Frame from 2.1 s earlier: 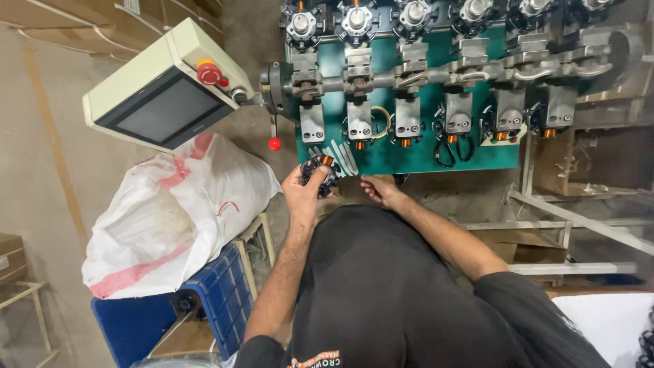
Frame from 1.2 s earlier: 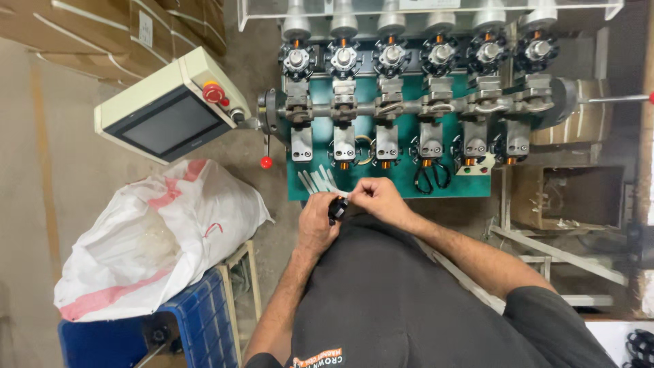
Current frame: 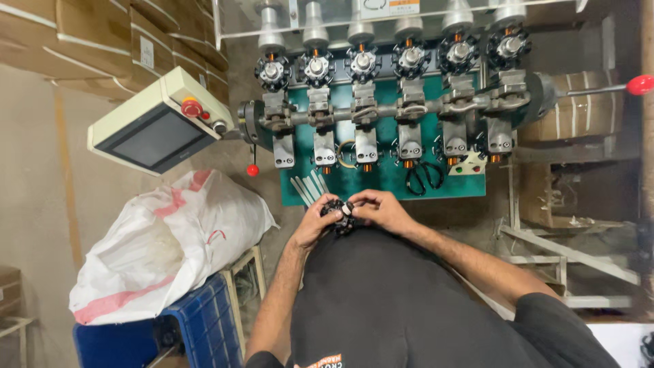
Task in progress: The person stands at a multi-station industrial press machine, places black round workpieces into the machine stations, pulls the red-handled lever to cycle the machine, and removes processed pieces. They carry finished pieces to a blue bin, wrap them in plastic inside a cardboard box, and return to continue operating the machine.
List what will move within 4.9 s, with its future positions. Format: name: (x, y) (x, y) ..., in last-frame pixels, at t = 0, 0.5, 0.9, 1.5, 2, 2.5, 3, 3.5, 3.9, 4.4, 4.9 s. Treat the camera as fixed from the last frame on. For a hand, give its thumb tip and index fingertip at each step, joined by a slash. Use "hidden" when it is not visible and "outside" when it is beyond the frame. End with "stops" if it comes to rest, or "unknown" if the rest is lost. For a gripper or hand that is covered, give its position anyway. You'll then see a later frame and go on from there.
black round stator with copper coil: (339, 216) (345, 217) (347, 224) hidden hidden (346, 178) stops
black round stator with copper coil: (325, 162) (325, 162) (325, 162) (325, 162) (328, 167) (316, 192) (329, 194) (344, 197) (323, 185) (291, 217) (294, 201)
left hand: (343, 214)/(343, 202) (350, 219)/(347, 199) (348, 218)/(350, 202) (309, 154)/(320, 152) (322, 147)/(330, 148) (323, 182)/(325, 177) (318, 176)/(337, 179) (324, 177)/(340, 178) (328, 180)/(323, 168) (298, 214)/(296, 212) (312, 203)/(303, 186)
right hand: (352, 213)/(350, 206) (359, 197)/(357, 205) (362, 224)/(361, 215) (347, 169)/(341, 167) (344, 150)/(331, 166) (353, 188)/(353, 191) (357, 187)/(349, 180) (351, 179)/(343, 173) (345, 204)/(345, 201) (329, 196)/(329, 199) (335, 197)/(341, 201)

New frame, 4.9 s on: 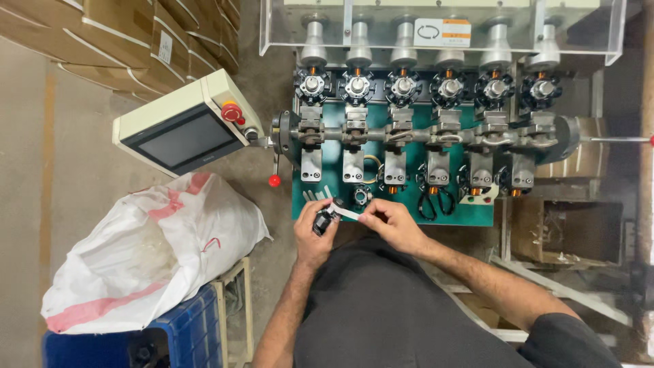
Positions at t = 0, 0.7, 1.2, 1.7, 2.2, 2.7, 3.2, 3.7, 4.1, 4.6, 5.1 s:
black round stator with copper coil: (325, 219) (382, 215) (368, 203) hidden hidden hidden hidden (363, 195) (363, 195) (363, 195) hidden
black round stator with copper coil: (393, 182) (393, 182) (393, 182) (395, 183) (400, 202) (379, 202) (372, 204) (344, 199) (308, 230) (323, 220) (385, 224)
white tape strip: (345, 213) (379, 210) hidden hidden hidden hidden hidden hidden hidden hidden hidden
white tape strip: (327, 192) (327, 192) (327, 192) hidden hidden hidden hidden hidden (330, 201) (345, 215) (378, 210)
left hand: (338, 221)/(331, 204) (380, 224)/(377, 185) (360, 203)/(353, 191) (366, 171)/(375, 165) (382, 184)/(380, 180) (369, 197)/(366, 192) (347, 188)/(361, 188) (337, 199)/(335, 194) (312, 230)/(309, 222) (335, 221)/(330, 205) (363, 226)/(363, 194)
right hand: (362, 218)/(368, 222) (399, 227)/(395, 205) (367, 206)/(370, 204) (410, 176)/(391, 183) (391, 177)/(375, 193) (393, 208)/(389, 205) (381, 200)/(380, 193) (361, 226)/(361, 225) (333, 208)/(334, 212) (361, 220)/(368, 223) (387, 228)/(387, 207)

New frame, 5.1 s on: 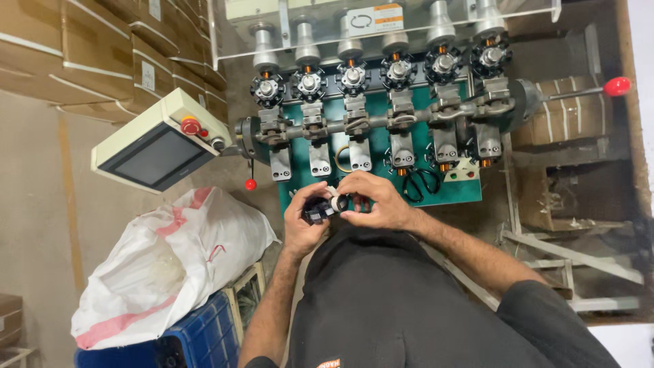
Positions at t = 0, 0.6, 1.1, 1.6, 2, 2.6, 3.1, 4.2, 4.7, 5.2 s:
black round stator with copper coil: hidden hidden (350, 204) (499, 292) outside hidden hidden hidden hidden hidden
black round stator with copper coil: hidden hidden (350, 199) (506, 292) outside hidden hidden hidden hidden hidden
black round stator with copper coil: (325, 209) (348, 197) (352, 193) (510, 289) outside hidden hidden hidden hidden hidden
black round stator with copper coil: (402, 163) (402, 163) (402, 163) (402, 163) (402, 163) (402, 163) (398, 167) (356, 209) (334, 200) (341, 205)
left hand: (331, 216)/(325, 186) (348, 199)/(341, 191) (355, 199)/(349, 190) (367, 167)/(374, 159) (376, 144)/(384, 146) (382, 147)/(387, 145) (382, 138)/(392, 139) (346, 191)/(360, 198) (329, 185)/(342, 188) (331, 187)/(348, 194)
right hand: (347, 214)/(343, 193) (350, 202)/(356, 197) (347, 186)/(350, 201) (516, 283)/(508, 278) outside (491, 228)/(484, 227) (418, 151)/(400, 156) (363, 190)/(360, 184) (362, 200)/(356, 195) (362, 201)/(356, 195)

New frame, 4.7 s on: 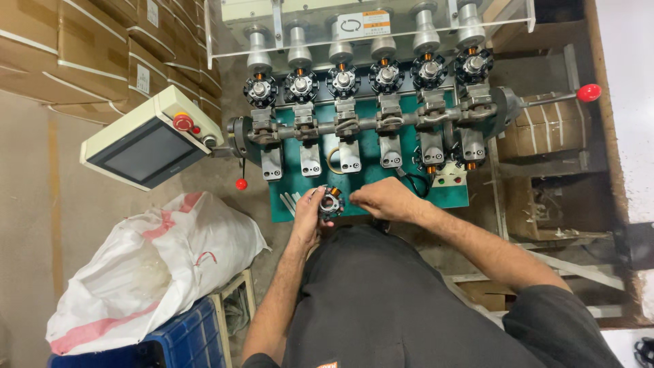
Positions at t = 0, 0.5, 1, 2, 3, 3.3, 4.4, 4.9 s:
black round stator with copper coil: (328, 202) (335, 208) (313, 199) (290, 217) (332, 200) (332, 199) (333, 193) (333, 193)
black round stator with copper coil: (430, 159) (430, 159) (430, 159) (430, 159) (430, 159) (430, 159) (430, 159) (426, 179)
left hand: (323, 187)/(336, 192) (325, 190)/(342, 197) (311, 195)/(308, 187) (298, 216)/(289, 202) (325, 191)/(327, 190) (332, 186)/(331, 179) (414, 187)/(415, 184) (421, 153)/(417, 164)
right hand: (355, 203)/(350, 198) (355, 203)/(349, 197) (329, 219)/(328, 216) (317, 212)/(326, 216) (332, 188)/(331, 187) (356, 195)/(352, 196) (452, 165)/(440, 166) (438, 156)/(418, 167)

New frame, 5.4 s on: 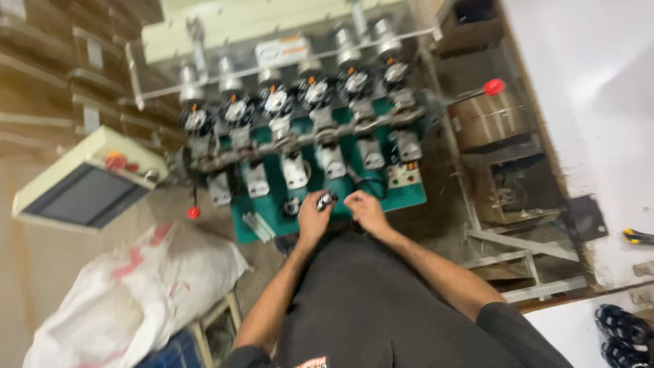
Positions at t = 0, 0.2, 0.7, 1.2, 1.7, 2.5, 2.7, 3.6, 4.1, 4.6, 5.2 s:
black round stator with copper coil: (325, 201) (313, 211) (289, 214) (273, 219) (224, 258) (251, 228) (256, 210) (291, 209) (289, 203) stops
black round stator with copper coil: (409, 151) (409, 151) (409, 151) (409, 151) (409, 151) (409, 151) (409, 151) (409, 151) (409, 151) (409, 156) (389, 177)
white tape strip: (264, 224) (264, 224) (264, 224) (264, 224) (271, 230) (275, 215) (272, 197) hidden hidden hidden hidden
left hand: (332, 204)/(327, 195) (318, 206)/(319, 202) (275, 202)/(296, 203) (276, 215)/(276, 210) (226, 252)/(227, 250) (252, 224)/(254, 211) (252, 211)/(259, 196) (292, 207)/(282, 198) (339, 197)/(335, 189) (400, 135)/(397, 132) (399, 157)/(393, 148)
right hand: (345, 198)/(345, 202) (335, 210)/(333, 210) (292, 202)/(292, 198) (281, 233)/(283, 230) (261, 234)/(262, 239) (267, 216)/(275, 219) (272, 195)/(275, 197) (288, 208)/(295, 203) (410, 191)/(407, 186) (430, 142)/(419, 143) (399, 157)/(390, 169)

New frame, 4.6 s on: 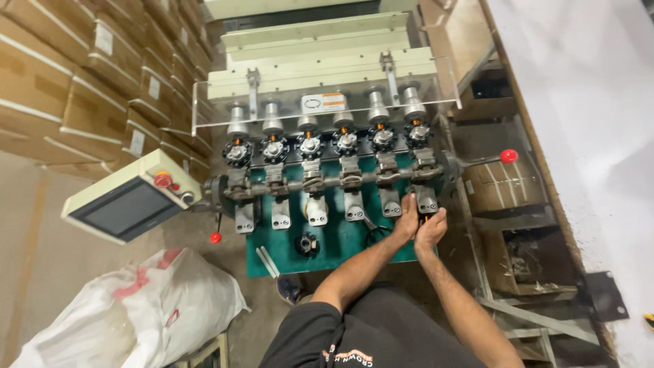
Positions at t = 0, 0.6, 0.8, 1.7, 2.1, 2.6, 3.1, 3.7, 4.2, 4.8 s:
black round stator with copper coil: (426, 212) (405, 229) (381, 254) (273, 260) (268, 253) (265, 240) (233, 275) (240, 272) (276, 257) (279, 244)
white tape strip: (270, 261) (270, 261) (270, 261) (270, 261) (268, 262) (266, 263) (265, 264) (256, 258) (285, 244) (292, 238)
left hand: (418, 191)/(415, 188) (417, 212)/(410, 202) (391, 258)/(390, 238) (261, 249)/(277, 247) (258, 241)/(278, 243) (267, 236)/(263, 227) (236, 270)/(236, 269) (252, 275)/(240, 260) (284, 264)/(275, 243) (284, 249)/(287, 236)
right hand: (447, 201)/(436, 200) (415, 212)/(406, 222) (377, 241)/(382, 252) (299, 252)/(296, 247) (298, 247)/(291, 244) (278, 262)/(274, 257) (271, 275)/(271, 280) (274, 268)/(287, 270) (293, 244)/(302, 249) (304, 228)/(305, 233)

